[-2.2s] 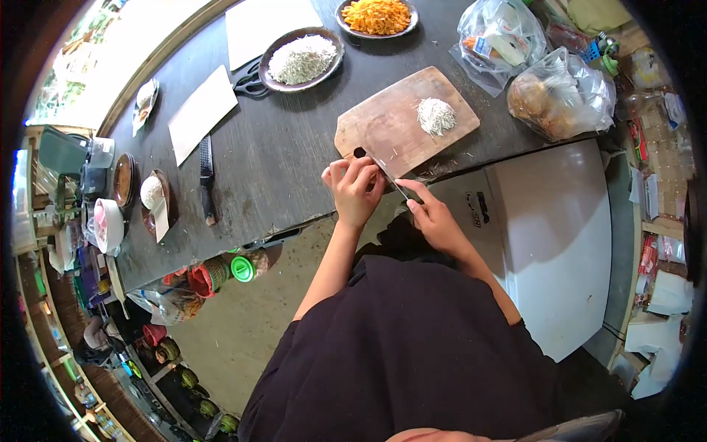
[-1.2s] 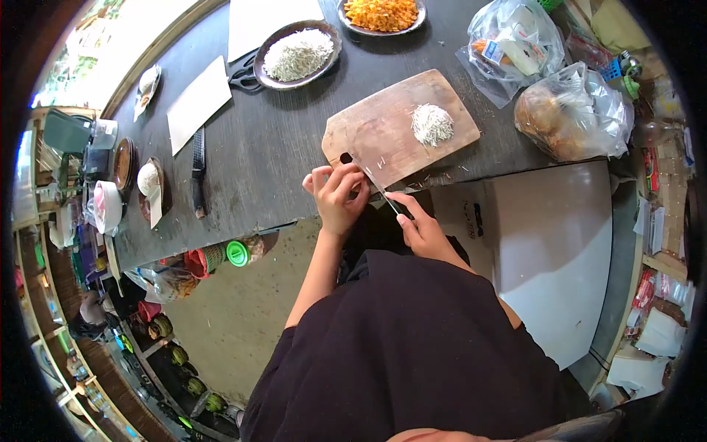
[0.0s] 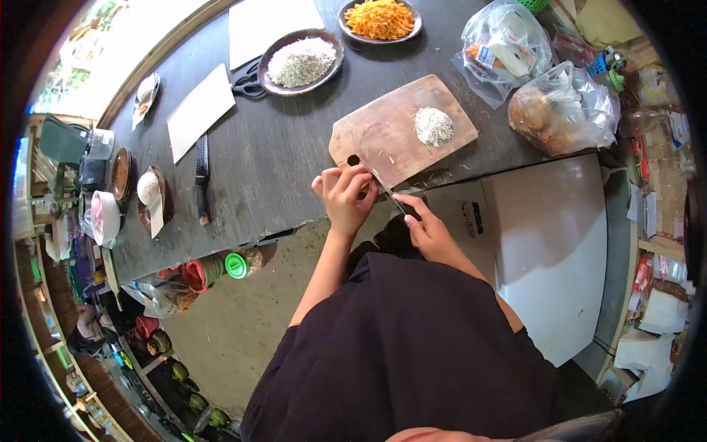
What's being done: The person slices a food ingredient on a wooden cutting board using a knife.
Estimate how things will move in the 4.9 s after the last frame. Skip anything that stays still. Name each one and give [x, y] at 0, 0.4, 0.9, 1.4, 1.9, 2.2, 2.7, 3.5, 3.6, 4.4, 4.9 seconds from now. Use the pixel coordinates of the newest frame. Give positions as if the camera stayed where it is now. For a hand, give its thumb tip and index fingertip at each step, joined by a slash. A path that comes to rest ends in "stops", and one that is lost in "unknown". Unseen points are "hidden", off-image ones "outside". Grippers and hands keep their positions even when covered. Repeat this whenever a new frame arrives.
kitchen knife with a dark handle: [389, 192] [383, 187] [387, 191] [381, 190] [386, 180] [401, 174] [422, 156] [408, 177] [402, 181] [378, 187] [372, 178]
right hand: [407, 217]/[397, 195] [400, 209]/[390, 187] [405, 213]/[393, 192] [396, 212]/[386, 189] [402, 199]/[394, 175] [414, 198]/[409, 172] [432, 184]/[430, 156] [417, 200]/[414, 173] [411, 206]/[409, 178] [390, 205]/[382, 181] [388, 196]/[378, 177]

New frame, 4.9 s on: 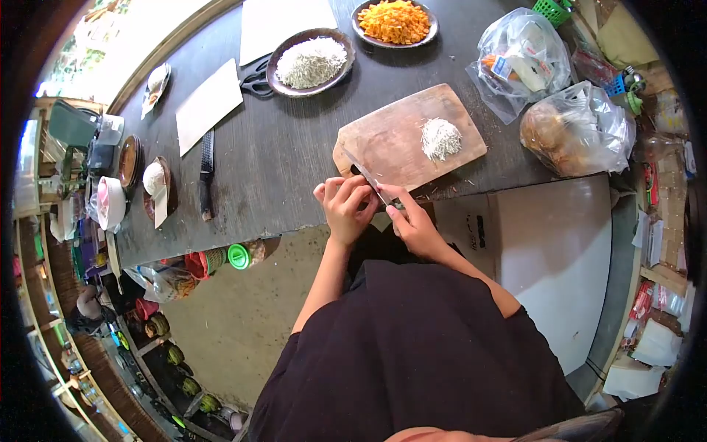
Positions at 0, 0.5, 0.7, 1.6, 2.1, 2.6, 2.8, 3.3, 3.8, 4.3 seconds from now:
kitchen knife with a dark handle: [374, 188] [373, 182] [378, 182] [409, 178] [390, 199] [382, 199] [384, 201] [383, 200] [380, 198] [401, 192]
right hand: [389, 208]/[381, 187] [386, 203]/[379, 180] [392, 206]/[385, 184] [419, 201]/[410, 181] [402, 220]/[396, 198] [397, 220]/[391, 198] [399, 221]/[392, 199] [398, 220]/[391, 197] [393, 217]/[388, 192] [411, 216]/[405, 194]

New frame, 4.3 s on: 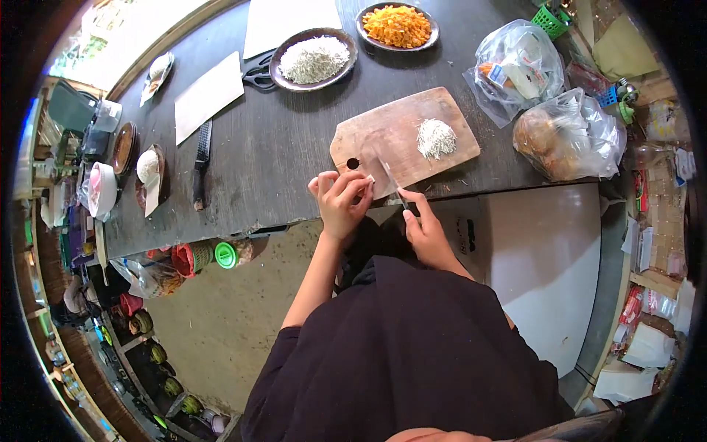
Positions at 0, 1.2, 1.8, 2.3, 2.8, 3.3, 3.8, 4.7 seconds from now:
kitchen knife with a dark handle: [395, 188] [426, 172] [416, 171] [380, 194] [389, 189] [381, 193] stops
right hand: [405, 212]/[400, 190] [432, 193]/[426, 173] [426, 194]/[419, 174] [393, 214]/[386, 193] [400, 213]/[394, 190] [395, 213]/[387, 191] [394, 219]/[385, 194] [389, 218]/[384, 192]

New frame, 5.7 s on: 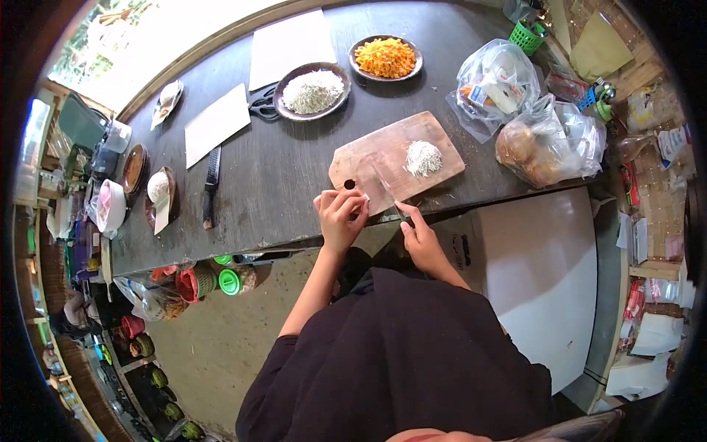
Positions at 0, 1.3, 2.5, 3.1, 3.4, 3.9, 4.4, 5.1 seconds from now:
kitchen knife with a dark handle: [392, 199] [385, 213] [379, 217] [384, 203] [375, 213] stops
right hand: [402, 222]/[398, 201] [402, 232]/[396, 211] [392, 238]/[384, 219] [395, 222]/[388, 202] [390, 232]/[383, 212] [386, 230]/[379, 211] [388, 229]/[380, 210] [389, 223]/[382, 202]

